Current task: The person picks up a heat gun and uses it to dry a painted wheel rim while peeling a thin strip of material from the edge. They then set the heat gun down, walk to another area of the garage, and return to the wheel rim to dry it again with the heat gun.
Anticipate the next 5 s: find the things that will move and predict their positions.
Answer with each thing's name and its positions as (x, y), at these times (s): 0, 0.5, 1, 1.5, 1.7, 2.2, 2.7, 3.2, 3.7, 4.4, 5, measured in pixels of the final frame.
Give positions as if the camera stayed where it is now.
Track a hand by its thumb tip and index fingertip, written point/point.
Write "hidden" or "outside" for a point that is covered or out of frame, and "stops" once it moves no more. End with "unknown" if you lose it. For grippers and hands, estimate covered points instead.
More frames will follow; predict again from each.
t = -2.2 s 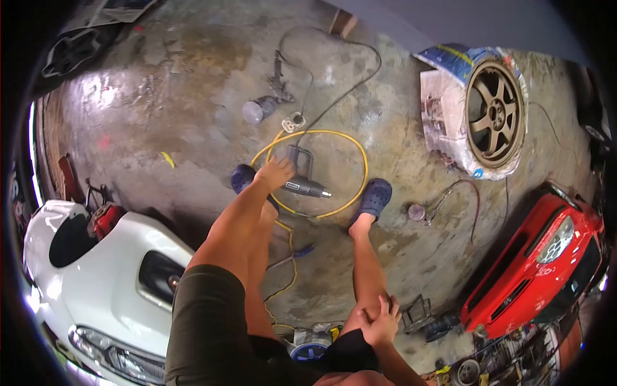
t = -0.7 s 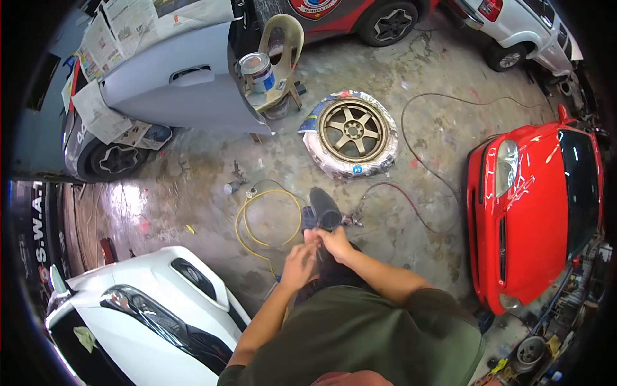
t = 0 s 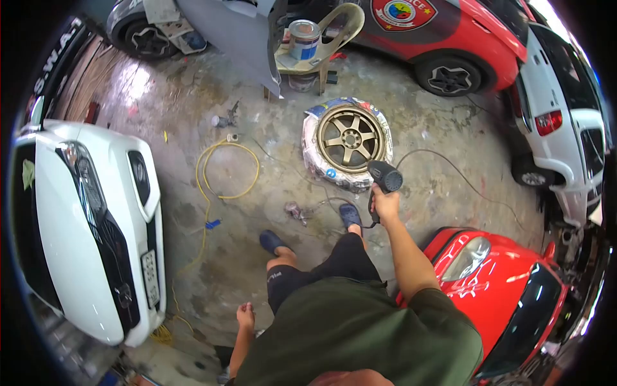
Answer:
black corded heat gun: (384, 177) (401, 184) (416, 145) (391, 147) (391, 156) (382, 148) (384, 144) (392, 132) (360, 126) (352, 91) (322, 96)
left hand: (249, 303)/(249, 304) (379, 243)/(368, 226) (421, 221)/(413, 220) (430, 202)/(425, 206) (430, 201)/(426, 205) (415, 192)/(411, 194) (377, 180)/(374, 178) (374, 169)/(365, 171) (372, 171)/(360, 178) (373, 194)/(371, 194) (369, 182)/(364, 181)
right hand: (372, 187)/(373, 196) (416, 193)/(418, 200) (441, 172)/(446, 178) (415, 155)/(422, 159) (412, 161)/(419, 162) (404, 163)/(406, 163) (404, 162)/(402, 156) (415, 159)/(413, 153) (407, 159)/(404, 155) (412, 138)/(407, 138) (379, 125)/(378, 124)

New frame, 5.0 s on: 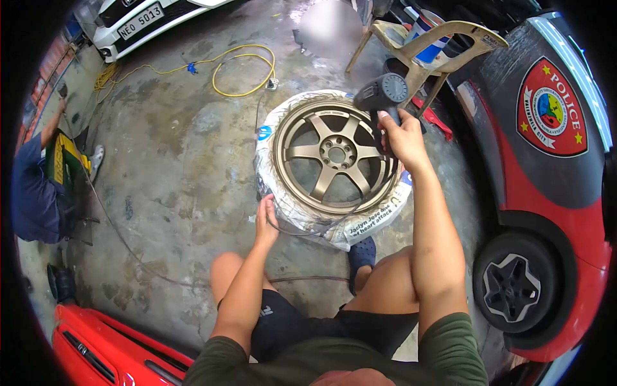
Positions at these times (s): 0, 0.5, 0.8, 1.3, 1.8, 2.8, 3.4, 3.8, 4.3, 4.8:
black corded heat gun: (381, 95) (416, 113) (410, 133) (411, 123) (418, 146) (377, 121) (344, 181) (372, 131) (355, 134) (343, 135)
left hand: (269, 201)/(271, 197) (286, 199)/(272, 193) (289, 197)/(272, 191) (283, 195)/(269, 191) (287, 195)/(269, 189) (286, 197)/(271, 181) (293, 204)/(269, 185) stops
right hand: (380, 112)/(382, 122) (418, 123)/(415, 136) (415, 149)/(410, 153) (410, 150)/(415, 143) (421, 168)/(426, 166) (383, 156)/(386, 144) (367, 207)/(366, 191) (380, 158)/(385, 145) (368, 160)/(374, 145) (359, 162)/(362, 153)

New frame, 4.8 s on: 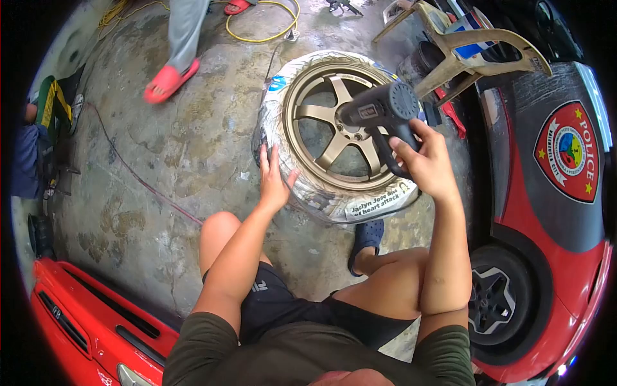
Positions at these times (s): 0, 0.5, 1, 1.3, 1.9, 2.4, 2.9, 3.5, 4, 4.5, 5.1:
black corded heat gun: (381, 107) (352, 115) (380, 183) (375, 190) (331, 249) (299, 254) stops
left hand: (297, 171)/(275, 144) (296, 171)/(274, 144) (294, 170)/(281, 146) (290, 164)/(280, 147) (263, 205)/(268, 203) (285, 193)/(278, 191) stops
right hand: (394, 142)/(396, 133) (369, 155)/(369, 139) (401, 221)/(400, 195) (395, 225)/(394, 201) (343, 275)/(353, 254) (316, 280)/(319, 258) stops

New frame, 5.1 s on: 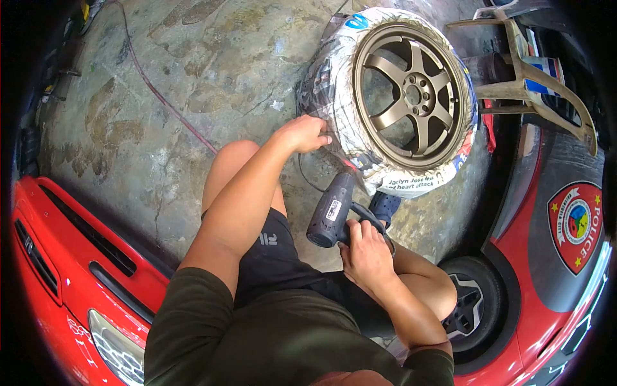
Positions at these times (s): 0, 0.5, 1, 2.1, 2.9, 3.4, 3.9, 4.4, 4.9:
black corded heat gun: (331, 212) (329, 210) (329, 210) (343, 223) (436, 177) (472, 106) (481, 63) (507, 87) (513, 134)
left hand: (328, 142)/(322, 134) (327, 140)/(322, 133) (326, 139)/(321, 133) (322, 146)/(319, 136) (332, 148)/(320, 137) (329, 138)/(320, 131) (322, 116)/(310, 110) (326, 102)/(314, 98) (332, 144)/(317, 140)
right hand: (342, 247)/(352, 223) (341, 246)/(351, 222) (342, 246)/(350, 222) (355, 252)/(367, 227) (437, 209)/(438, 200) (471, 141)/(465, 149) (477, 78)/(473, 89) (499, 96)/(496, 102) (504, 142)/(502, 148)

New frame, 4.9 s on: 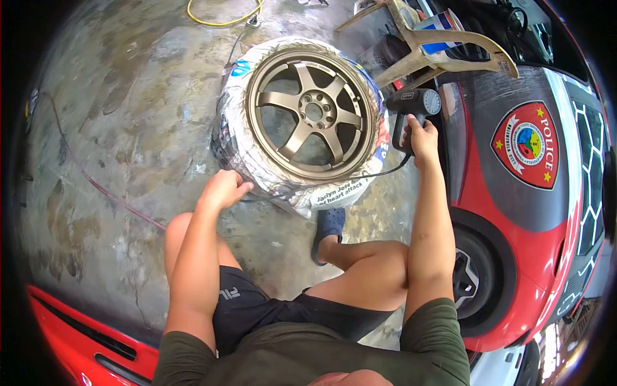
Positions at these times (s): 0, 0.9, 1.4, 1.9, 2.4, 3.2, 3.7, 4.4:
black corded heat gun: (415, 103) (366, 141) (335, 78) (323, 72) (322, 53) (374, 58) (377, 79) (372, 93)
left hand: (250, 188)/(238, 189) (262, 212)/(237, 206) (242, 197)/(239, 194) (234, 200)/(232, 196) (231, 193)/(234, 186) (225, 195)/(230, 193) (238, 196)/(241, 197) (248, 203)/(248, 199)
right hand: (408, 115)/(409, 122) (383, 169)/(385, 171) (351, 106)/(356, 110) (336, 104)/(338, 97) (327, 79)/(342, 68) (369, 73)/(379, 76) (386, 95)/(388, 102) (382, 119)/(392, 107)

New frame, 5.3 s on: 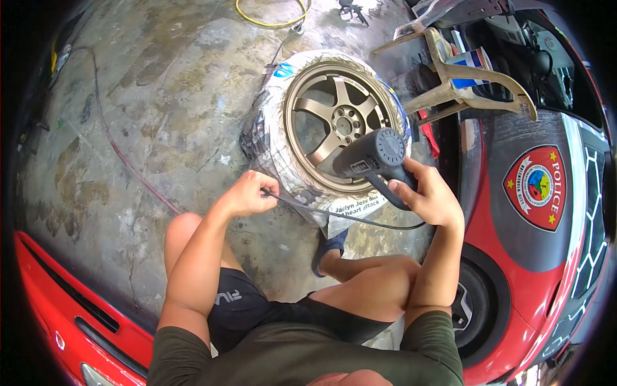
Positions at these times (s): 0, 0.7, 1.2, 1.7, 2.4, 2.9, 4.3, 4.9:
black corded heat gun: (371, 157) (398, 168) (425, 132) (417, 112) (406, 83) (356, 74) (439, 141) (384, 174)
left hand: (273, 203)/(272, 196) (291, 207)/(275, 201) (296, 202)/(277, 197) (291, 192)/(271, 190) (284, 180)/(264, 184) (276, 175)/(256, 179) (298, 191)/(288, 188) (291, 192)/(272, 189)
right hand: (391, 184)/(399, 176) (412, 191)/(417, 188) (427, 154)/(435, 149) (418, 133)/(429, 128) (402, 101)/(418, 97) (367, 98)/(375, 96) (440, 152)/(441, 158) (403, 197)/(404, 195)

